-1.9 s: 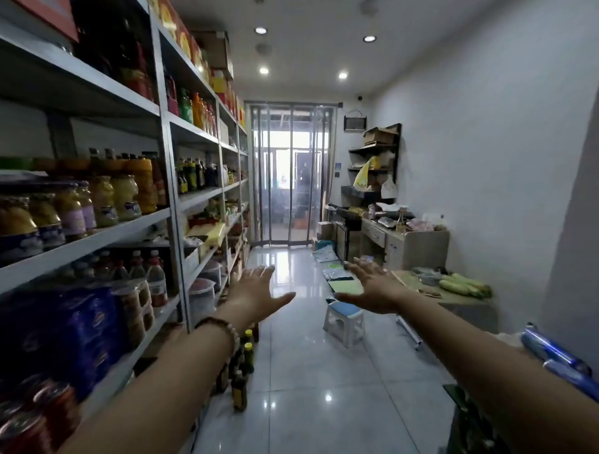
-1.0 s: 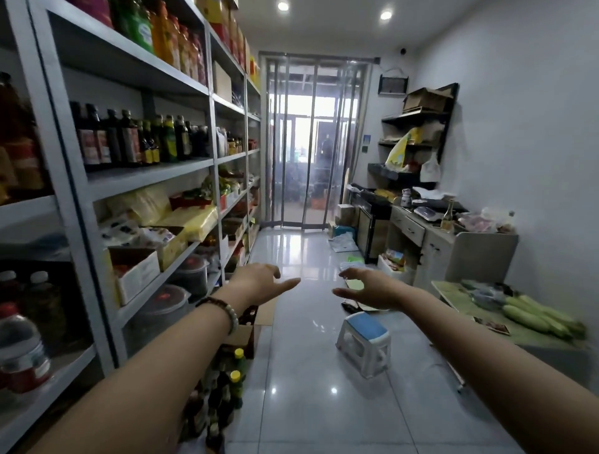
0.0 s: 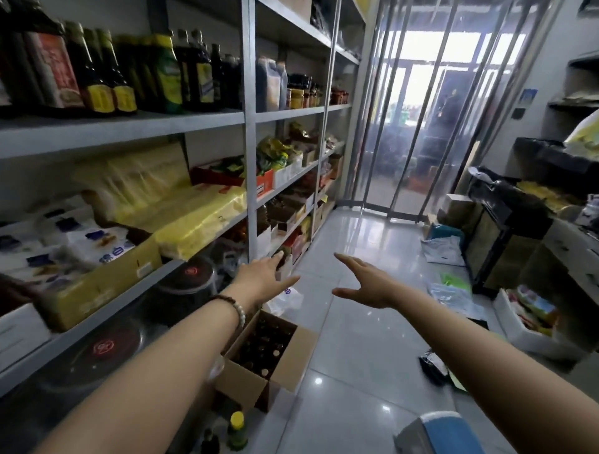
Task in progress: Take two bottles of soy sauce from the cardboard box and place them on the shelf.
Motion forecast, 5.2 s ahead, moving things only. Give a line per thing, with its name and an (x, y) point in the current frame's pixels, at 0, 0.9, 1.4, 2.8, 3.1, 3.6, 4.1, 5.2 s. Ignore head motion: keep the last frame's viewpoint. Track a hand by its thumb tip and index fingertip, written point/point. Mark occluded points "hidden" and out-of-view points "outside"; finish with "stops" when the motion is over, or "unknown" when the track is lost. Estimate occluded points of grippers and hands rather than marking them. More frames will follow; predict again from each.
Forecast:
soy sauce bottle with red and white label: hidden hidden (268, 279) (257, 337) (258, 336) (263, 312) (280, 215) (202, 33)
soy sauce bottle with red and white label: hidden hidden (274, 276) (264, 327) (265, 327) (268, 309) (288, 214) (201, 43)
left hand: (301, 275)/(281, 250) (273, 236)/(254, 238) (260, 268)/(243, 274) (260, 332)/(255, 336) (259, 329)/(255, 335) (255, 300)/(246, 302) (263, 200)/(259, 203) outside
right hand: (330, 289)/(334, 250) (293, 231)/(283, 222) (279, 266)/(270, 262) (259, 326)/(257, 323) (260, 326)/(258, 324) (259, 300)/(259, 298) (278, 199)/(272, 201) outside

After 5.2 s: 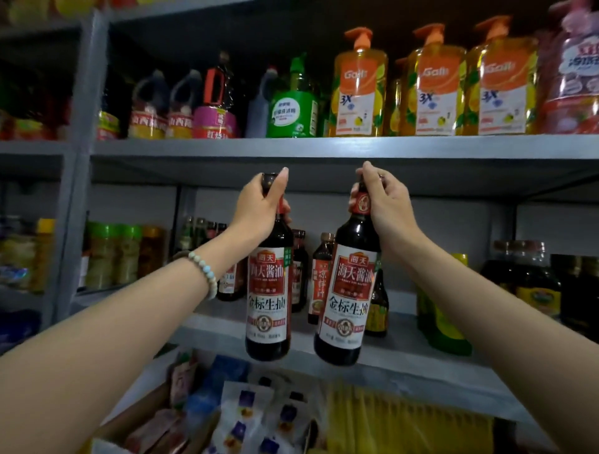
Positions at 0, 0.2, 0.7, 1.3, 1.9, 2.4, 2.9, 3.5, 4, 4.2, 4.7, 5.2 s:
soy sauce bottle with red and white label: (270, 276) (248, 266) (243, 268) (246, 281) (248, 282) (254, 284) (256, 276) (264, 274) stops
soy sauce bottle with red and white label: (349, 279) (313, 275) (287, 278) (288, 290) (286, 289) (286, 288) (285, 280) stops
left hand: (284, 166)/(281, 189) (267, 180)/(265, 199) (261, 202)/(262, 218) (265, 219)/(263, 232) (264, 251)/(259, 236) (256, 302)/(253, 275) (261, 292)/(257, 274) (268, 289)/(265, 273) (270, 288)/(267, 273) (269, 287)/(268, 272) (270, 287)/(268, 272) (265, 269)/(258, 259)
right hand: (364, 164)/(353, 172) (321, 186)/(315, 189) (291, 206)/(288, 210) (288, 221)/(289, 222) (274, 260)/(304, 241) (267, 311)/(284, 291) (267, 299)/(282, 286) (272, 294)/(284, 286) (274, 293)/(283, 285) (274, 294)/(285, 285) (277, 294)/(289, 287) (284, 283)/(306, 281)

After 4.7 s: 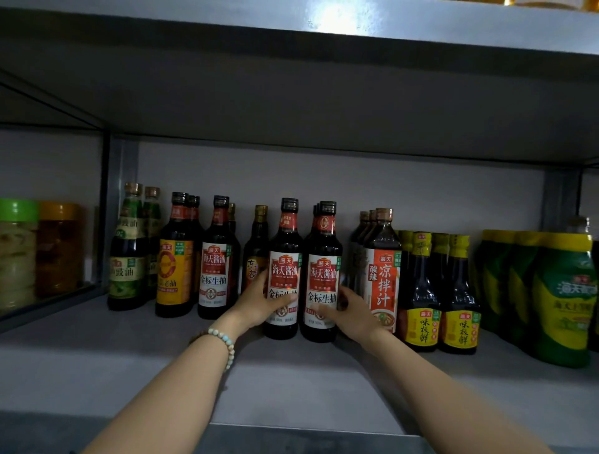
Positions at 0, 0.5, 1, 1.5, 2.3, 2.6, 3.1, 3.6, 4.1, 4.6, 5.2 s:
left hand: (300, 296)/(287, 270) (312, 272)/(285, 254) outside outside outside outside outside outside outside outside unknown
right hand: (312, 306)/(321, 291) (350, 296)/(367, 284) outside unknown

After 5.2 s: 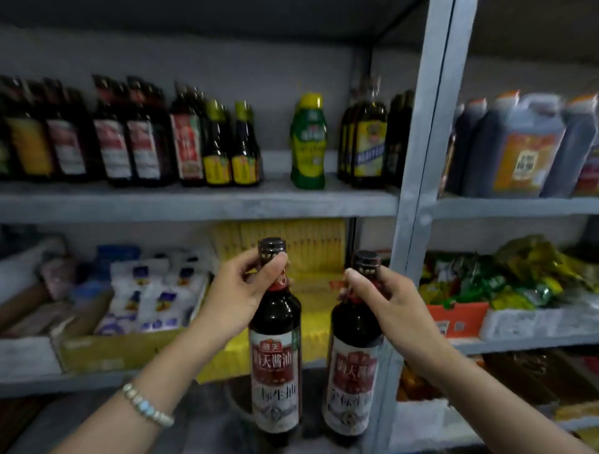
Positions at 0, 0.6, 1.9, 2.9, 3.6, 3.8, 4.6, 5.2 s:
soy sauce bottle with red and white label: (275, 348) (98, 166) (54, 139) (77, 146) (101, 145) (103, 145) (108, 143) (110, 144)
soy sauce bottle with red and white label: (354, 350) (234, 161) (115, 145) (126, 148) (137, 147) (140, 147) (142, 144) (146, 145)
left hand: (286, 261)/(288, 266) outside/(121, 43) (43, 57)/(63, 74) (91, 174)/(90, 145) (112, 168)/(100, 136) (112, 167)/(100, 137) (115, 164)/(104, 140) (115, 165)/(105, 141)
right hand: (351, 273)/(342, 284) (219, 6)/(215, 51) (90, 63)/(94, 83) (102, 168)/(136, 127) (119, 164)/(140, 145) (122, 163)/(143, 145) stops

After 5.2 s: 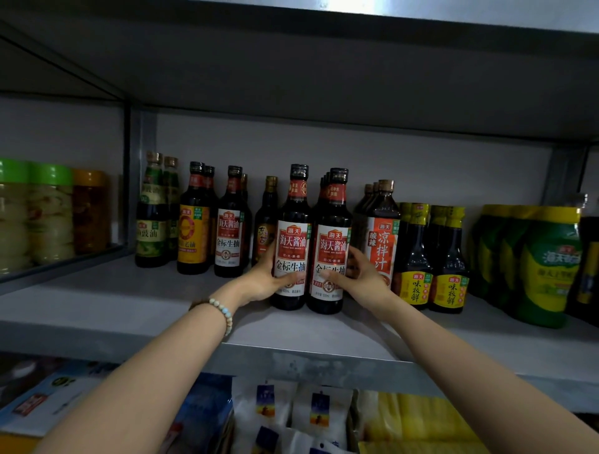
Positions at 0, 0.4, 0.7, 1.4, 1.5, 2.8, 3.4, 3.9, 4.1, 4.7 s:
left hand: (308, 274)/(286, 237) (305, 259)/(279, 241) (394, 330)/(353, 296) outside outside outside outside outside outside outside
right hand: (320, 273)/(336, 247) (352, 266)/(363, 248) (451, 326)/(439, 289) outside outside outside outside outside outside outside

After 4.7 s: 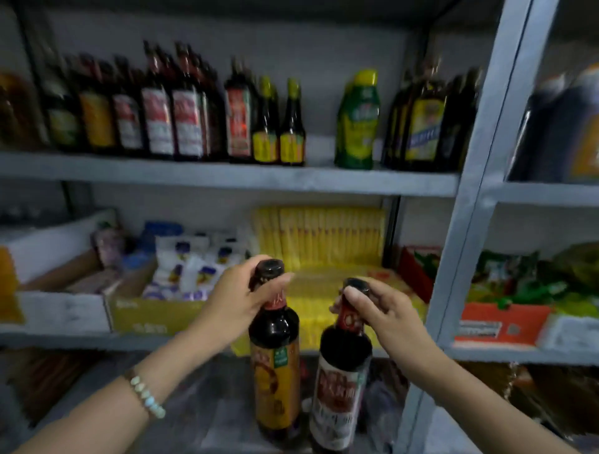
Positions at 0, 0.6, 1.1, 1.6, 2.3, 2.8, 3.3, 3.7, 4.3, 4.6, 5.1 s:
soy sauce bottle with yellow label: (275, 356) outside outside outside outside outside outside (27, 89) (33, 90) stops
soy sauce bottle with red and white label: (341, 370) outside outside outside outside outside (17, 74) (57, 90) (65, 94) stops
left hand: (293, 278)/(282, 282) outside outside outside (29, 20)/(43, 34) (30, 85)/(40, 79) (64, 117)/(64, 102) (86, 121)/(83, 109) (91, 121)/(89, 108) stops
right hand: (346, 292)/(337, 294) outside outside outside/(51, 5) (59, 18)/(65, 40) (60, 86)/(95, 77) (80, 125)/(102, 109) (98, 128)/(126, 117) (104, 130)/(128, 119) (106, 131)/(128, 120) (105, 129)/(124, 118)

